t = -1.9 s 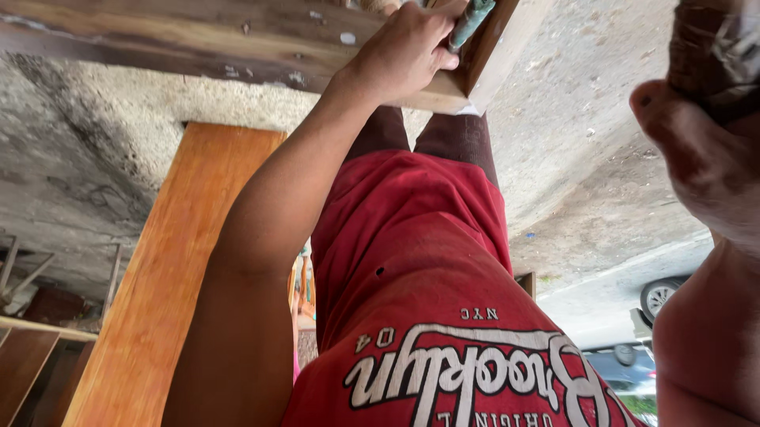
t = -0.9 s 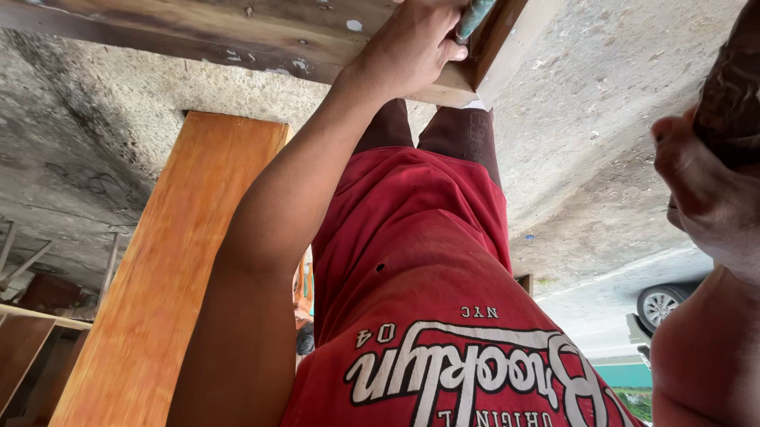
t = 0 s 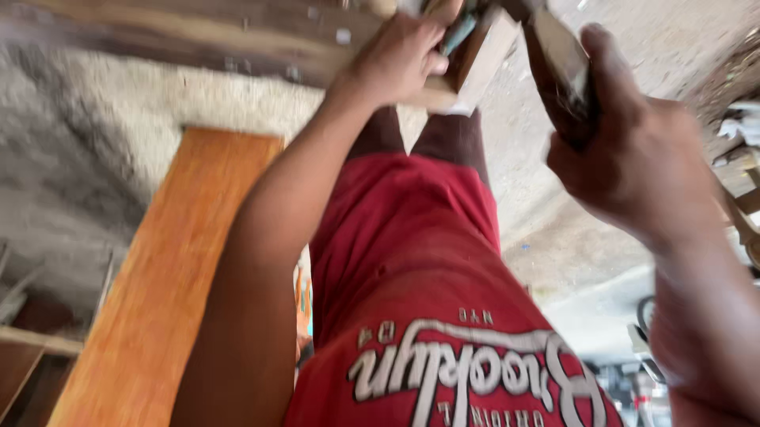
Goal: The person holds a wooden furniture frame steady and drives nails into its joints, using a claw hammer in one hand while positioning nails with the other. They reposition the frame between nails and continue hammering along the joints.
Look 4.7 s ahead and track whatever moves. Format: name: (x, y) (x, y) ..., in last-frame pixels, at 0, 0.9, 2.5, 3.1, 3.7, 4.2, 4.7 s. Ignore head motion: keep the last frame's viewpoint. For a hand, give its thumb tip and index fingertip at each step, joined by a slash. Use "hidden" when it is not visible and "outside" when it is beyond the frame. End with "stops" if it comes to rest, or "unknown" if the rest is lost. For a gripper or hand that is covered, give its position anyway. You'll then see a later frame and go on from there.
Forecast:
claw hammer with wooden handle: (556, 53) (706, 93) outside outside outside outside (317, 23)
green-handled chisel: (454, 38) hidden (291, 25) (367, 29) (372, 24) (382, 22) (387, 15)
right hand: (570, 144)/(586, 66) (593, 138)/(642, 87) outside outside outside (354, 16)/(269, 10) (360, 9)/(283, 12)

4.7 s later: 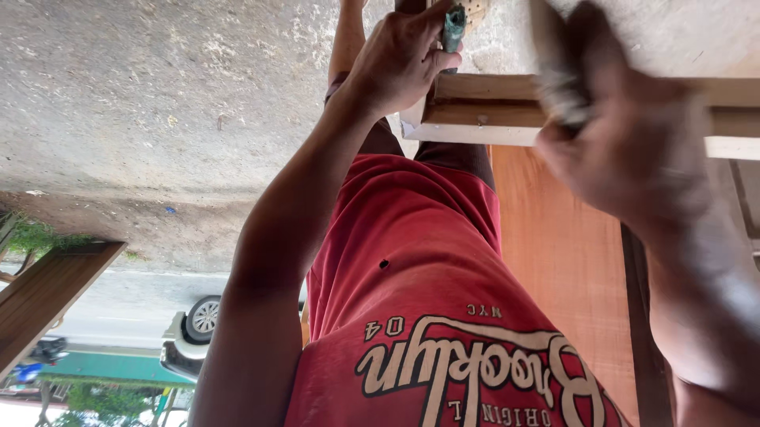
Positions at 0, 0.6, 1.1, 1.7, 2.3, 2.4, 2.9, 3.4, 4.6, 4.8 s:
claw hammer with wooden handle: (556, 53) (679, 25) (558, 26) (542, 57) (590, 44) (599, 48) (644, 65) (538, 60) (565, 65) outside
left hand: (459, 55)/(453, 31) (460, 52)/(454, 10) (461, 50)/outside (465, 51)/(461, 17) (466, 58)/(453, 39) (468, 58)/(456, 39) (463, 64)/(446, 51) (456, 68)/(450, 46) (448, 90)/(441, 71) (452, 67)/(453, 36)
right hand: (571, 103)/(587, 20) (588, 100)/(622, 19) (573, 98)/outside (570, 113)/(595, 14) (595, 105)/(637, 15) (591, 104)/(634, 16) (584, 120)/(628, 18) (564, 129)/(596, 33) (573, 113)/(605, 19) (610, 87)/outside

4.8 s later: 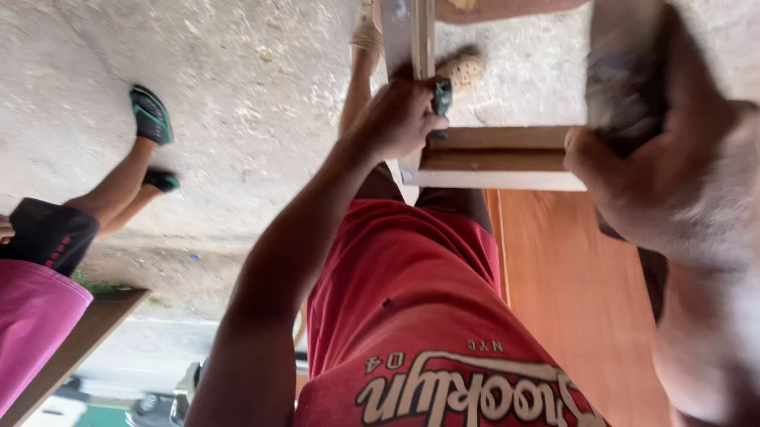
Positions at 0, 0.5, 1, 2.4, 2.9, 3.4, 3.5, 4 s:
claw hammer with wooden handle: (626, 59) (511, 130) (605, 88) (563, 144) (516, 129) (505, 145) (514, 128) (572, 129)
green-handled chisel: (442, 103) (441, 109) (437, 107) (434, 117) (435, 121) (440, 126) (440, 124) (442, 115)
left hand: (445, 123)/(444, 97) (445, 123)/(431, 110) (439, 109)/(429, 89) (445, 121)/(442, 113) (447, 131)/(445, 110) (447, 137)/(435, 125) (443, 141)/(434, 122) (452, 132)/(442, 119)
right hand: (571, 136)/(602, 43) (535, 170)/(549, 94) (548, 154)/(574, 92) (543, 176)/(565, 135) (528, 172)/(533, 104) (520, 184)/(525, 114) (541, 173)/(549, 94) (555, 172)/(568, 121)

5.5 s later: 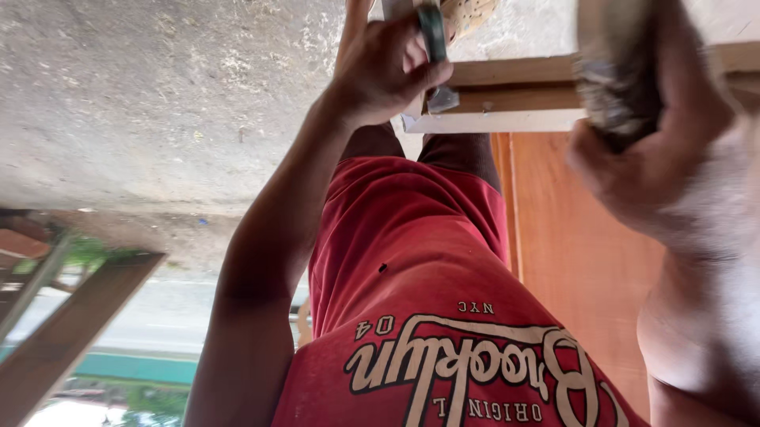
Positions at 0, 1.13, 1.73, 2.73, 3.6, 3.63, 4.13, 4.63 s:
claw hammer with wooden handle: (617, 59) (575, 188) (547, 200) (561, 197) (581, 200) (575, 199) (562, 195) (567, 221)
green-handled chisel: (436, 53) hidden (471, 27) (461, 76) (479, 41) (481, 44) (461, 78) (451, 107)
right hand: (608, 128)/(637, 50) (514, 221)/(562, 189) (492, 229)/(558, 202) (503, 223)/(583, 199) (524, 224)/(567, 199) (520, 225)/(564, 199) (499, 232)/(564, 195) (504, 240)/(557, 207)

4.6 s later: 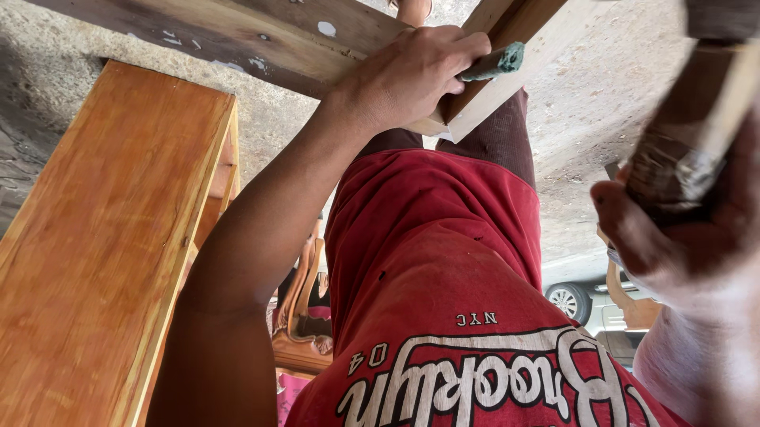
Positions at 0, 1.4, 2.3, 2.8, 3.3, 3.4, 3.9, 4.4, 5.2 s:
claw hammer with wooden handle: (701, 101) (683, 118) (724, 94) (755, 164) (582, 28) (534, 11) (386, 26) (367, 31) (350, 47)
green-handled chisel: (481, 69) (462, 65) (458, 51) (391, 14) (334, 64) (352, 73) (362, 61) (357, 73) (347, 75)
left hand: (461, 72)/(465, 58) (454, 73)/(457, 49) (446, 69)/(459, 39) (412, 45)/(401, 35) (356, 55)/(345, 45) (372, 60)/(363, 58) (383, 61)/(362, 61) (381, 69)/(361, 74) (367, 69)/(349, 81)
right hand: (597, 190)/(661, 95) (605, 198)/(674, 118) (577, 181)/(640, 80) (630, 178)/(701, 101) (573, 124)/(598, 18) (556, 104)/(539, 13) (449, 72)/(349, 7) (413, 50)/(310, 4) (406, 82)/(304, 23)

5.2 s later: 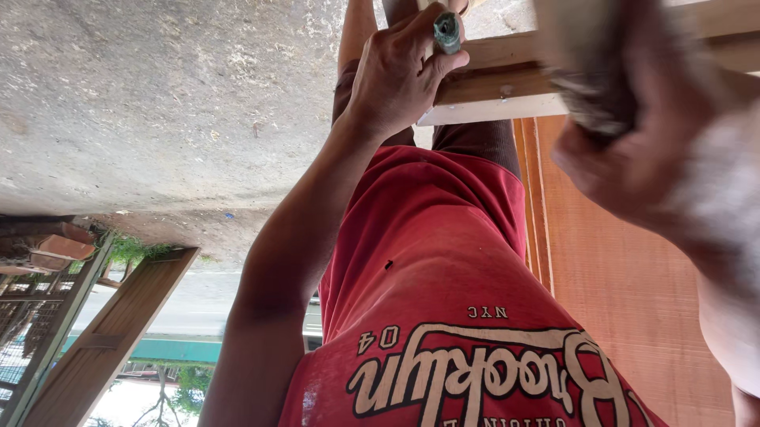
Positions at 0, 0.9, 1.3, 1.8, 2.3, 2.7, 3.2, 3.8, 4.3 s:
claw hammer with wooden handle: (588, 53) (554, 54) (569, 37) (693, 25) (555, 58) (706, 51) (630, 27) (650, 58) (563, 92)
green-handled chisel: (448, 36) (455, 33) (454, 28) (455, 31) (458, 40) (457, 36) (457, 31) (450, 52) (456, 56)
left hand: (467, 49)/(450, 43) (470, 46)/(463, 25) (465, 57)/(466, 33) (469, 49)/(463, 16) (476, 53)/(462, 20) (472, 47)/(460, 26) (477, 52)/(455, 39) (479, 68)/(457, 56) (477, 68)/(458, 53)
right hand: (582, 115)/outside (593, 122)/(604, 27) (602, 114)/outside (603, 107)/outside (603, 123)/(621, 16) (631, 107)/outside (621, 113)/outside (609, 123)/outside (605, 141)/(627, 23)

